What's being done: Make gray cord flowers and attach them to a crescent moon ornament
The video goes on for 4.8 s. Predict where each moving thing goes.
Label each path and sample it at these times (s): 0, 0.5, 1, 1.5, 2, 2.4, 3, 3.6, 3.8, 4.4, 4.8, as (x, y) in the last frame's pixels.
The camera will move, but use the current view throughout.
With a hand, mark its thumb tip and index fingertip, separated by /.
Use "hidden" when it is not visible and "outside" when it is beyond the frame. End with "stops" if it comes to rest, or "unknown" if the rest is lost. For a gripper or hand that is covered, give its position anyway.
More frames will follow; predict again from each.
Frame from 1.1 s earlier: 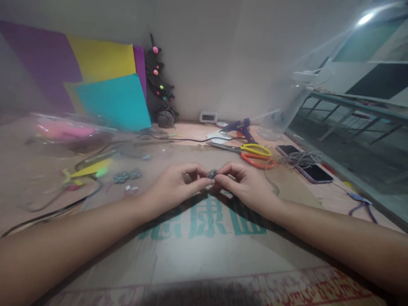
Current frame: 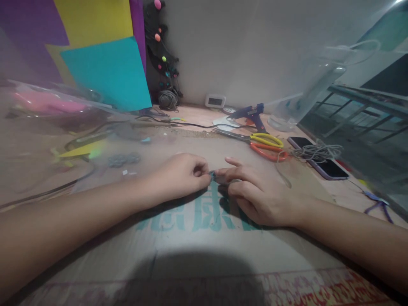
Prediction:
gray cord flower with trailing cord: (213, 176) (213, 175) (214, 177) (220, 166) (224, 167) (224, 171) (226, 166) (226, 162) (222, 163) (225, 171) (226, 190)
left hand: (209, 178)/(203, 184) (208, 179)/(201, 184) (208, 178)/(202, 185) (217, 169)/(212, 177) (221, 173)/(214, 176) (222, 177)/(213, 169) (217, 165)/(210, 164) (219, 168)/(214, 167) (218, 166)/(213, 171) (220, 171)/(224, 165) (221, 168)/(225, 187)
right hand: (237, 191)/(228, 198) (232, 191)/(222, 197) (232, 207)/(224, 209) (245, 155)/(244, 160) (224, 169)/(221, 169) (226, 172)/(226, 174) (229, 169)/(232, 170) (226, 166)/(233, 169) (222, 173)/(228, 172) (232, 169)/(229, 171) (237, 185)/(224, 191)

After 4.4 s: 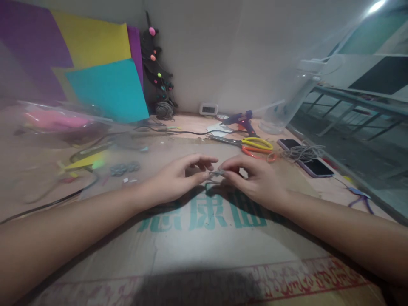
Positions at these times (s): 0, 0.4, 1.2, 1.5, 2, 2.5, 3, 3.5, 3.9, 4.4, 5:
gray cord flower with trailing cord: (216, 174) (217, 191) (216, 186) (207, 163) (201, 153) (201, 152) (201, 156) (204, 155) (201, 156) (204, 157) (202, 154)
left hand: (212, 174)/(216, 169) (212, 172)/(217, 188) (216, 186)/(219, 177) (209, 160)/(206, 157) (201, 151)/(197, 149) (202, 156)/(198, 146) (205, 161)/(203, 151) (208, 161)/(204, 161) (204, 158)/(198, 167) (205, 160)/(202, 167) (202, 156)/(198, 163)
right hand: (222, 172)/(220, 174) (226, 186)/(215, 192) (222, 177)/(213, 173) (212, 172)/(207, 174) (198, 160)/(202, 165) (200, 158)/(204, 162) (204, 157)/(207, 157) (206, 157)/(210, 162) (208, 155)/(213, 161) (208, 163)/(211, 171) (256, 125)/(256, 125)

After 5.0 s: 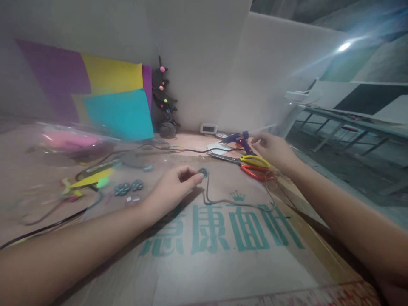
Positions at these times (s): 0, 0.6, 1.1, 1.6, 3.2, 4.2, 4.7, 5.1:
blue hot glue gun: (239, 139) (240, 141) (253, 128) (243, 182) (242, 180) (244, 180) (245, 180) (248, 181)
right hand: (252, 145)/(253, 144) (237, 150)/(239, 146) (243, 138)/(240, 138) (229, 189)/(232, 188) (231, 185)/(237, 188) (232, 184)/(240, 187) (233, 185)/(240, 186) (234, 187)/(239, 189)

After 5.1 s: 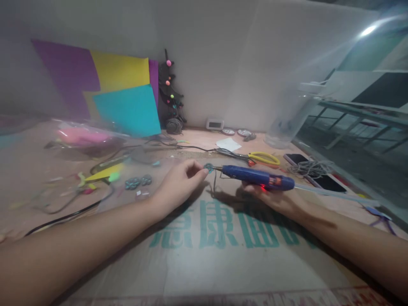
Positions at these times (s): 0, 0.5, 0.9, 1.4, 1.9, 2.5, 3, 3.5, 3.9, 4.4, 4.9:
gray cord flower with trailing cord: (208, 167) (210, 170) (209, 170) (211, 168) (212, 167) (216, 171) stops
blue hot glue gun: (259, 178) (266, 119) (250, 135) stops
left hand: (208, 171)/(202, 177) (210, 172)/(203, 178) (210, 172)/(203, 178) (211, 171)/(205, 176) (209, 171)/(206, 177) (214, 177)/(212, 177) (211, 175)/(209, 176) (206, 168)/(208, 169) (206, 167)/(202, 170) (204, 168)/(207, 176) (206, 174)/(206, 170)
right hand: (243, 184)/(248, 187) (259, 129)/(259, 131) (247, 141)/(247, 142) (251, 151)/(251, 156) (217, 170)/(216, 171) (218, 169)/(222, 174) (216, 172)/(219, 177) (219, 169)/(223, 173) (219, 171)/(222, 174) stops

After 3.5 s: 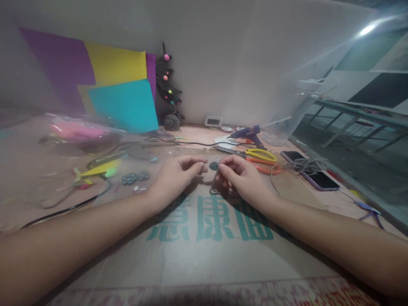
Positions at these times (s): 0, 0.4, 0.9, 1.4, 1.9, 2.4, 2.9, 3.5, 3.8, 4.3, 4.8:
left hand: (204, 164)/(206, 165) (203, 162)/(200, 166) (202, 164)/(205, 172) (203, 170)/(203, 166) (197, 164)/(201, 163) (209, 164)/(205, 171) (206, 170)/(203, 175) (208, 173)/(205, 177) (205, 168)/(208, 166) (208, 173)/(207, 175) (201, 165)/(207, 162)
right hand: (217, 164)/(220, 168) (217, 166)/(220, 169) (215, 167)/(219, 170) (215, 167)/(218, 170) (215, 168)/(219, 171) (216, 167)/(219, 171) (217, 163)/(217, 168) (214, 170)/(217, 172) (216, 169)/(218, 171) (215, 173)/(216, 175) (215, 171)/(218, 175)

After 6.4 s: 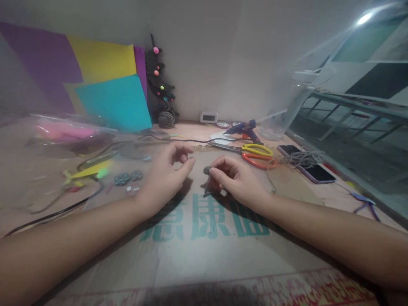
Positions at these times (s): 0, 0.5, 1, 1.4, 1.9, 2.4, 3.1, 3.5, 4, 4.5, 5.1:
left hand: (193, 159)/(191, 152) (200, 170)/(208, 170) (203, 171)/(210, 169) (200, 167)/(195, 170) (195, 165)/(203, 164) (192, 159)/(195, 164) (199, 163)/(203, 169) (194, 162)/(203, 161) (196, 163)/(201, 160) (205, 167)/(203, 173) (200, 162)/(200, 170)

